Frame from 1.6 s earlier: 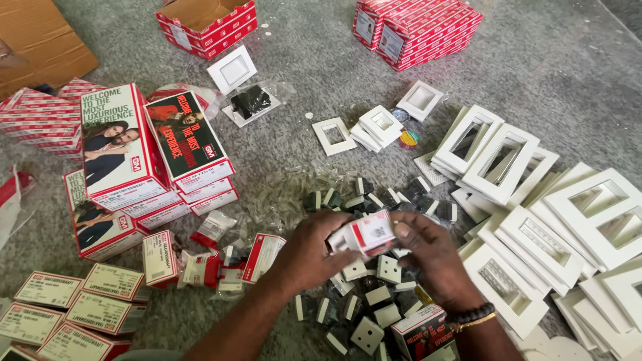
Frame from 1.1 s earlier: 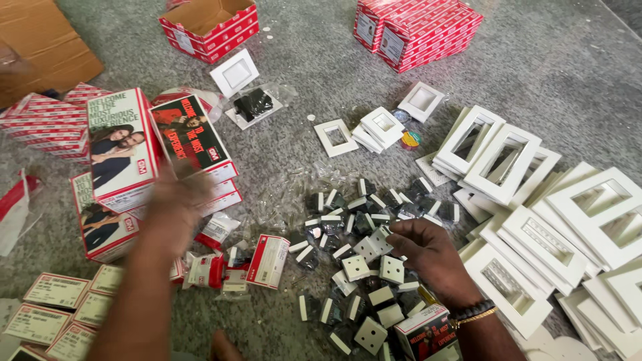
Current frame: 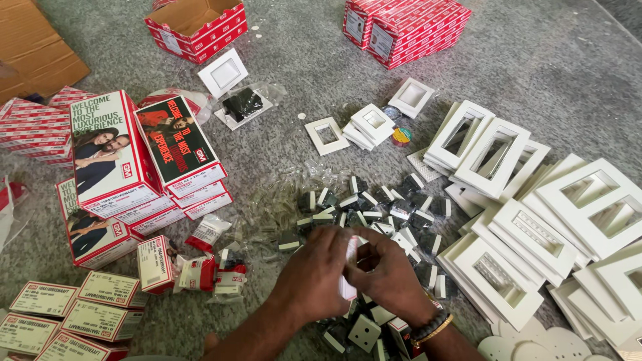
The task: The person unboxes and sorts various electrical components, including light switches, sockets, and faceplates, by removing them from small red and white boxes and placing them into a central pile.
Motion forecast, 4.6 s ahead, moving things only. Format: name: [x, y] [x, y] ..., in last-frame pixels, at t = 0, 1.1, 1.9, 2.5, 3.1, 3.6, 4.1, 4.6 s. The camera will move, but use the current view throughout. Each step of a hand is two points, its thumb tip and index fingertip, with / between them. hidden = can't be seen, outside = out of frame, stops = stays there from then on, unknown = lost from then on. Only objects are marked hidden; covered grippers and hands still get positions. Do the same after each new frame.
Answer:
small red and white box: [349, 269] [372, 236] [380, 230] [357, 237] [348, 231] [343, 235] [347, 221] [249, 179]
left hand: [344, 297]/[347, 231] [324, 252]/[306, 218] [325, 236]/[320, 232] [323, 225]/[329, 240] [347, 246]/[344, 219] [318, 206]/[342, 222] [316, 196]/[317, 235] [258, 194]/[243, 179]
right hand: [343, 265]/[343, 236] [353, 265]/[377, 201] [357, 257]/[391, 201] [341, 253]/[368, 205] [349, 261]/[361, 225] [379, 240]/[355, 228] [383, 220]/[373, 223] [380, 229]/[373, 222]

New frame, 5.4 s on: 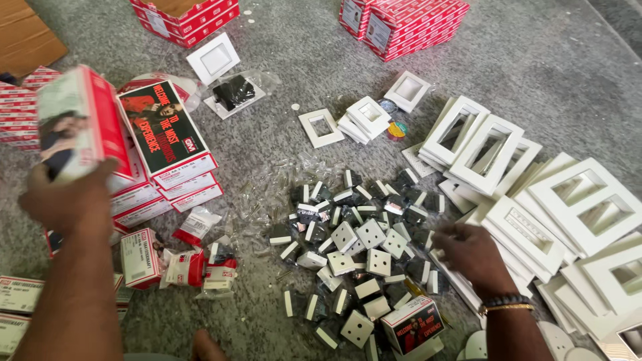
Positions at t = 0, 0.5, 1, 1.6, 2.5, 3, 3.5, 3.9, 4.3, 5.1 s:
large GM carton with couple photo: [80, 125] [232, 155] [332, 228] [321, 221] [308, 220] [315, 221] [319, 223] [315, 233] [325, 224] [329, 229]
yellow utility knife: [413, 288] hidden hidden [369, 206] [331, 189] [415, 260] hidden hidden hidden [418, 298]
left hand: [106, 160]/[53, 162] [211, 198]/[190, 178] [306, 286]/[288, 219] [319, 255]/[296, 215] [315, 253]/[295, 223] [314, 254]/[290, 203] [323, 256]/[296, 206] [339, 236]/[308, 212] [306, 247]/[270, 209] [251, 228]/[262, 228]
right hand: [436, 235]/[434, 237] [420, 283]/[425, 279] [427, 282]/[431, 277] [356, 210]/[360, 204] [335, 189]/[333, 194] [413, 267]/[428, 274] [339, 252]/[341, 207] [337, 227]/[334, 185] [381, 277]/[368, 256] [424, 221]/[403, 210]

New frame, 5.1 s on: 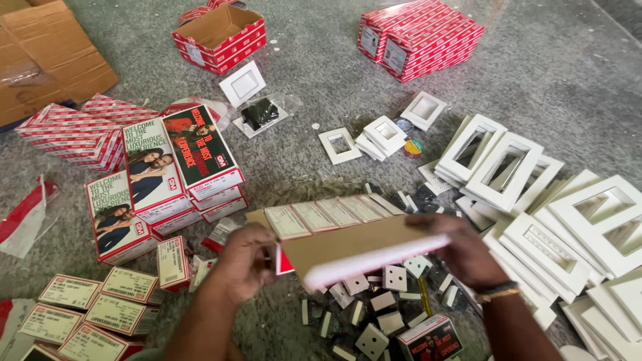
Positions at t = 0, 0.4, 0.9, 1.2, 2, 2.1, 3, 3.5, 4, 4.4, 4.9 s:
large GM carton with couple photo: [341, 236] [353, 241] [352, 246] [365, 246] [366, 238] [371, 235] hidden hidden hidden hidden hidden
small red and white box: hidden hidden hidden hidden hidden hidden [446, 234] [414, 239] [362, 251] [386, 251] [374, 259]
small red and white box: hidden hidden hidden hidden hidden hidden [325, 260] [303, 242] [302, 248] stops
small red and white box: hidden hidden hidden hidden hidden hidden [352, 262] [329, 240] [328, 242] stops
left hand: [271, 234]/[280, 235] [269, 232]/[293, 257] [271, 231]/[287, 237] [306, 253]/[300, 224] [310, 224]/[311, 223] [308, 219]/[310, 218] [304, 242]/[297, 213] [336, 278]/[346, 260] [382, 285]/[344, 213] [392, 297]/[358, 222] [383, 296]/[370, 219]
right hand: [433, 231]/[413, 220] [418, 237]/[406, 234] [407, 297]/[398, 245] [422, 239]/[411, 234] [436, 214]/[417, 221] [450, 207]/[425, 216] [428, 250]/[460, 233] [412, 251]/[416, 241] [370, 269]/[371, 251] [394, 256]/[402, 230] [378, 259]/[368, 257]

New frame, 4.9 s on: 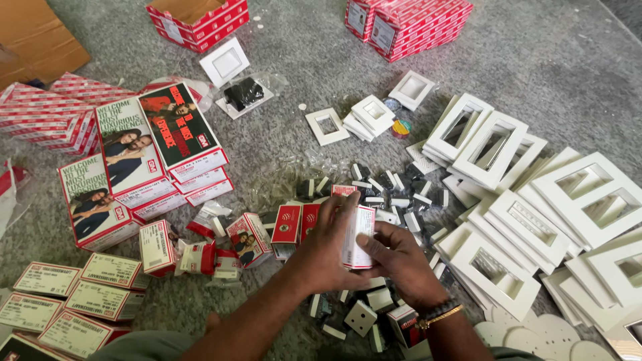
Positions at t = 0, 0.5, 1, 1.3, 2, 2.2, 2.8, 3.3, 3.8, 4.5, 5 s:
small red and white box: [358, 237] [359, 242] [356, 226] [387, 234] [407, 221] [411, 212] hidden hidden hidden hidden hidden
small red and white box: [287, 229] [287, 229] [287, 229] [287, 229] [287, 229] [287, 229] [287, 229] [282, 214] [362, 223] [358, 233] [359, 217]
left hand: [367, 273]/[354, 197] [354, 273]/[350, 210] [373, 263]/[344, 198] [320, 231]/[309, 198] [310, 240]/[280, 199] [334, 238]/[315, 186] [171, 146]/[180, 139] [291, 231]/[274, 192] [365, 272]/[338, 188] [346, 261]/[352, 203] [369, 244]/[344, 200]
right hand: [362, 236]/[353, 235] [362, 250]/[353, 239] [399, 247]/[369, 205] [371, 254]/[391, 197] [423, 213]/[420, 205] [447, 194]/[412, 205] [403, 224]/[394, 219] [376, 243]/[375, 227] [367, 233]/[377, 227] [385, 241]/[379, 206] [393, 217]/[364, 209]

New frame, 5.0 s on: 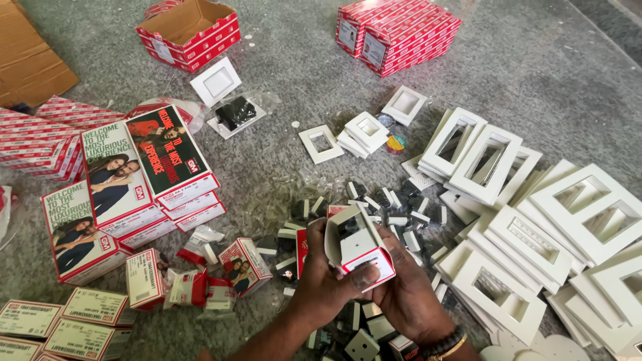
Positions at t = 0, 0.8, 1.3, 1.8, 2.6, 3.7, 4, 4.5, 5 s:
small red and white box: [359, 247] [383, 236] [363, 241] [377, 248] hidden hidden hidden hidden hidden
small red and white box: [302, 251] [302, 251] hidden hidden [309, 241] [345, 251] [351, 277] [348, 265] [352, 237]
left hand: [370, 270]/[343, 221] [325, 249]/[309, 227] [334, 227]/[338, 232] [340, 240]/[330, 208] [335, 265]/[301, 215] [351, 270]/[343, 234] [343, 260]/[342, 242] [327, 236]/[337, 230] [309, 239]/[310, 228]
right hand: [394, 239]/[363, 230] [383, 268]/[409, 208] [389, 275]/[392, 202] [431, 232]/[389, 230] [391, 251]/[385, 245] [356, 264]/[353, 246] [372, 255]/[356, 245] [385, 244]/[359, 234] [359, 279]/[383, 205]

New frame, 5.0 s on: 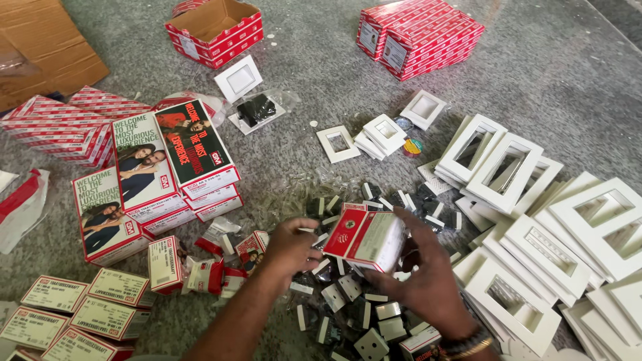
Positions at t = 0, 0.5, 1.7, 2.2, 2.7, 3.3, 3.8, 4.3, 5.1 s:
small red and white box: [366, 238] [386, 233] hidden hidden hidden hidden hidden hidden hidden
small red and white box: [253, 248] [253, 248] [265, 257] [366, 279] [363, 266] [370, 254] [403, 252] [386, 250] outside
left hand: [320, 238]/[321, 228] [325, 223]/[326, 230] [270, 280]/[252, 224] [350, 293]/[354, 228] [378, 299]/[352, 219] [382, 301]/[358, 225] [321, 222]/[312, 220] [335, 226]/[349, 251] [67, 157]/[46, 157]
right hand: [368, 280]/[396, 209] [387, 256]/[406, 214] [405, 259]/[402, 251] [358, 300]/[361, 256] [362, 267]/[359, 271] [409, 252]/[387, 234] [382, 272]/[406, 225] [377, 269]/[404, 207] [391, 248]/[395, 235]

